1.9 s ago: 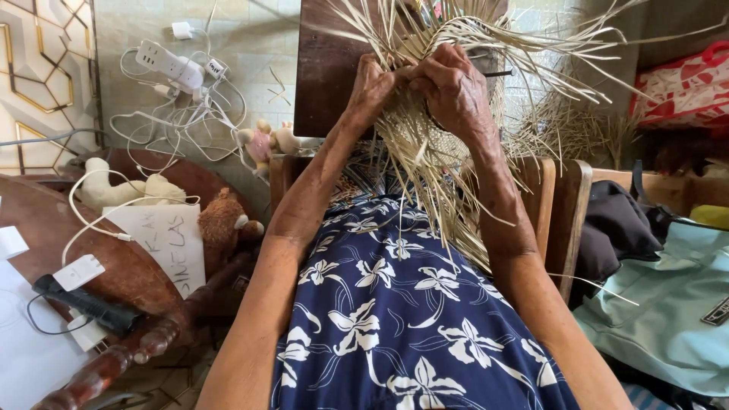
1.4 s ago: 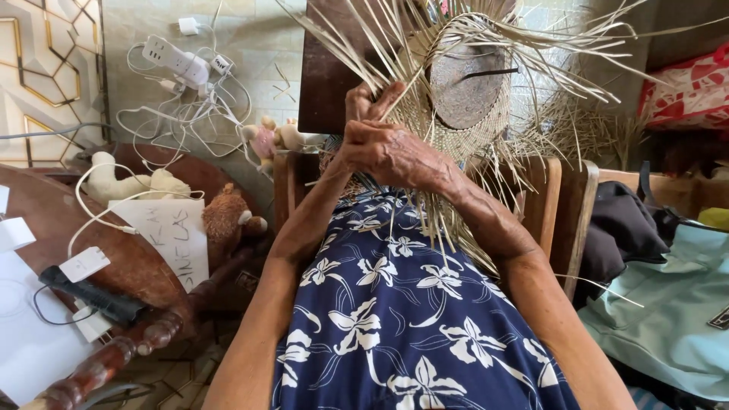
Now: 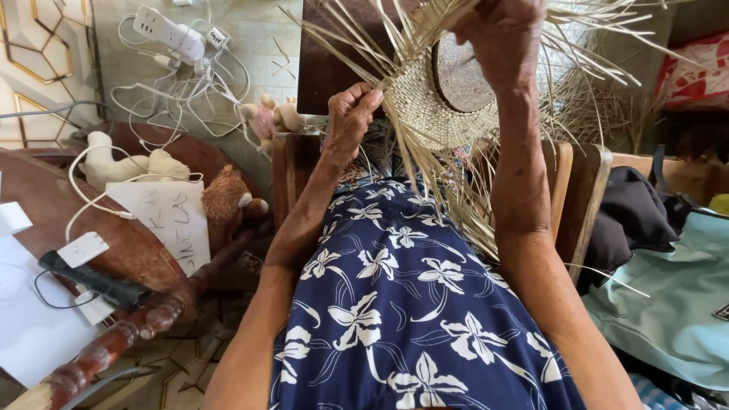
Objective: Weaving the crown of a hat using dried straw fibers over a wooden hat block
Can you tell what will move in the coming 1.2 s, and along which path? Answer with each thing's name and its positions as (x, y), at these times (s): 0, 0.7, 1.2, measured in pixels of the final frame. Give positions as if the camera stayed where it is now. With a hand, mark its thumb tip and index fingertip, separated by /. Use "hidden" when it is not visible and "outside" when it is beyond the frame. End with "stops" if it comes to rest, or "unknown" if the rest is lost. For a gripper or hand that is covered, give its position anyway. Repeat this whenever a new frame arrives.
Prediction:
right hand: (444, 13)/(455, 22) (382, 75)/(382, 75) (371, 90)/(370, 85)

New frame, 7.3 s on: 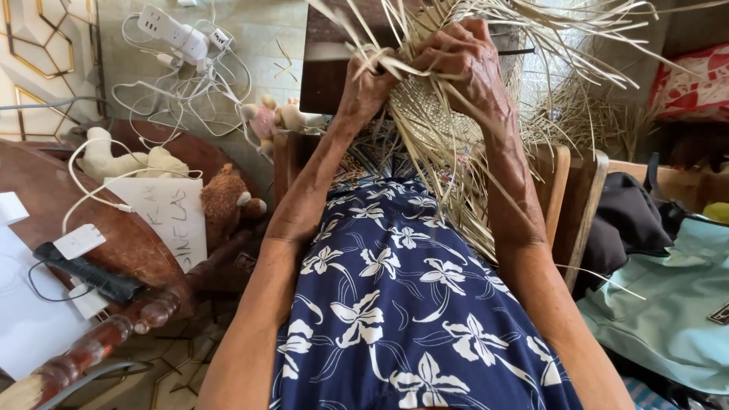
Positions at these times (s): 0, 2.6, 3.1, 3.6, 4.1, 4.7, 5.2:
left hand: (404, 68)/(409, 62) (405, 47)/(408, 64) (427, 47)/(420, 67) (411, 51)/(411, 57) (425, 45)/(420, 63) (416, 52)/(413, 32) (427, 51)/(408, 26)
right hand: (418, 58)/(424, 58) (424, 33)/(441, 39) (438, 19)/(451, 8) (439, 45)/(446, 48) (436, 32)/(448, 41) (459, 28)/(457, 35) (456, 57)/(457, 74)

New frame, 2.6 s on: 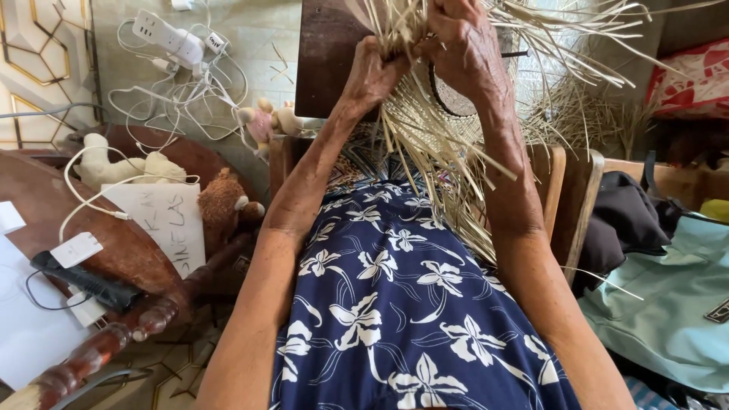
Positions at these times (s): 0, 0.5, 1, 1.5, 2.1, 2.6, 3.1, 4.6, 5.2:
partly woven straw hat: (444, 85) (444, 83) (446, 81) (447, 83) (446, 82) (449, 82) (450, 83) (449, 80) (459, 81)
left hand: (396, 47)/(400, 64) (418, 47)/(411, 67) (402, 51)/(402, 57) (415, 45)/(411, 63) (407, 52)/(403, 32) (418, 50)/(399, 26) (423, 45)/(399, 20) (398, 40)/(402, 42) (411, 59)/(386, 59)
right hand: (414, 33)/(432, 39) (428, 19)/(440, 8) (430, 44)/(437, 48) (426, 32)/(438, 41) (449, 28)/(447, 34) (446, 56)/(447, 74) (457, 26)/(467, 31) (429, 47)/(426, 54) (365, 117)/(360, 117)

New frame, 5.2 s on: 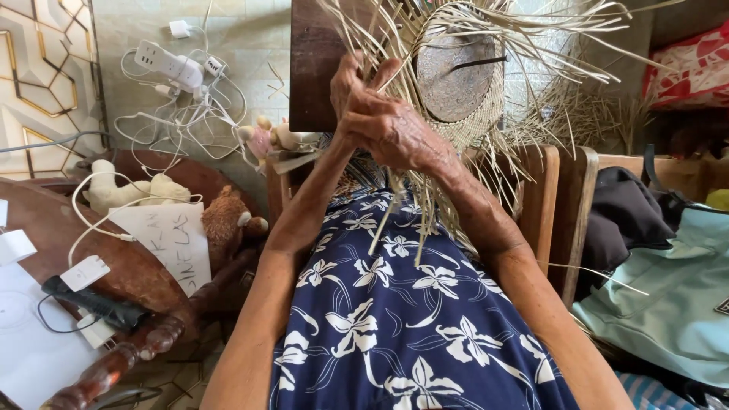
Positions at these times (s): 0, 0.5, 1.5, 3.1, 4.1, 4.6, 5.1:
partly woven straw hat: (437, 89) (433, 91) (424, 96) stops
left hand: (392, 71)/(369, 72) (366, 107)/(352, 108) (367, 108)/(367, 114) (365, 109)/(370, 111) (376, 100)/(375, 95) (370, 99)/(374, 99) (384, 95)/(382, 92)
right hand: (348, 129)/(344, 129) (339, 154)/(340, 155) (397, 73)/(400, 49) (357, 89)/(363, 87) (395, 81)/(396, 66) (401, 62)/(372, 54) (387, 59)/(401, 55)

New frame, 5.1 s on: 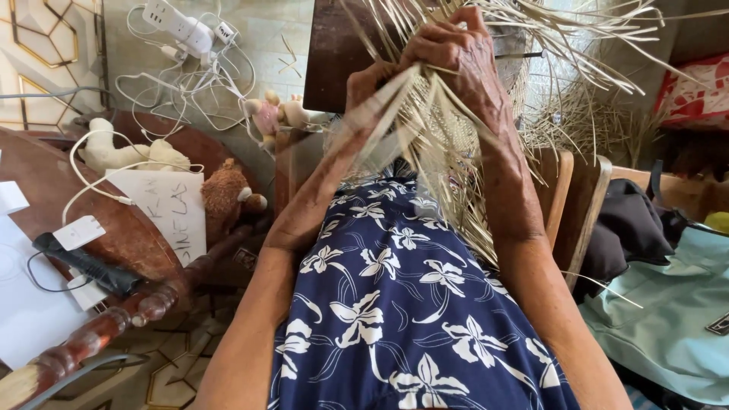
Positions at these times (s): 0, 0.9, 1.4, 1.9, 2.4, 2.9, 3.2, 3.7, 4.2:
left hand: (412, 81)/(410, 77) (398, 68)/(414, 64) (407, 67)/(410, 76) (413, 62)/(415, 65) (425, 59)/(421, 66) (389, 59)/(395, 55) (423, 51)/(420, 67) (428, 48)/(425, 62) (434, 55)/(423, 42)
right hand: (421, 43)/(436, 39) (420, 34)/(425, 36) (414, 33)/(424, 40) (415, 57)/(423, 43) (423, 53)/(429, 53) (440, 46)/(445, 33) (430, 29)/(432, 31) (430, 32)/(434, 38) (440, 33)/(448, 31)

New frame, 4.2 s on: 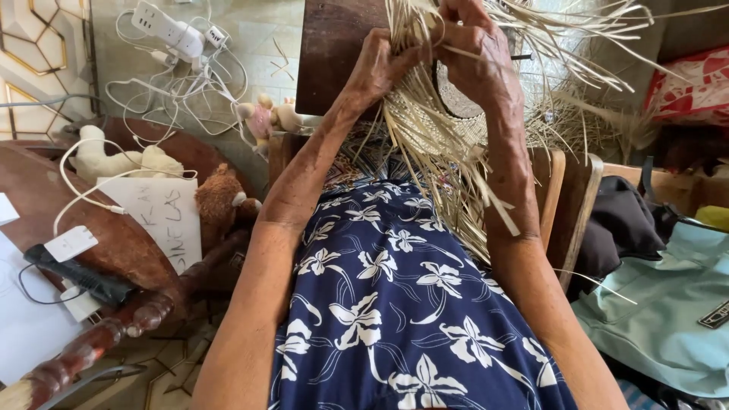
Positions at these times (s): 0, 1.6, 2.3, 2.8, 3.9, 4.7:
partly woven straw hat: (444, 88) (449, 86) (447, 87) (447, 85) (443, 76) (463, 76)
left hand: (424, 55)/(413, 43) (397, 32)/(423, 36) (423, 39)/(413, 29) (422, 39)/(417, 30) (421, 37)/(429, 37) (288, 15)/(278, 15)
right hand: (430, 34)/(438, 31) (436, 79)/(434, 93) (464, 38)/(461, 26) (453, 39)/(457, 29) unknown

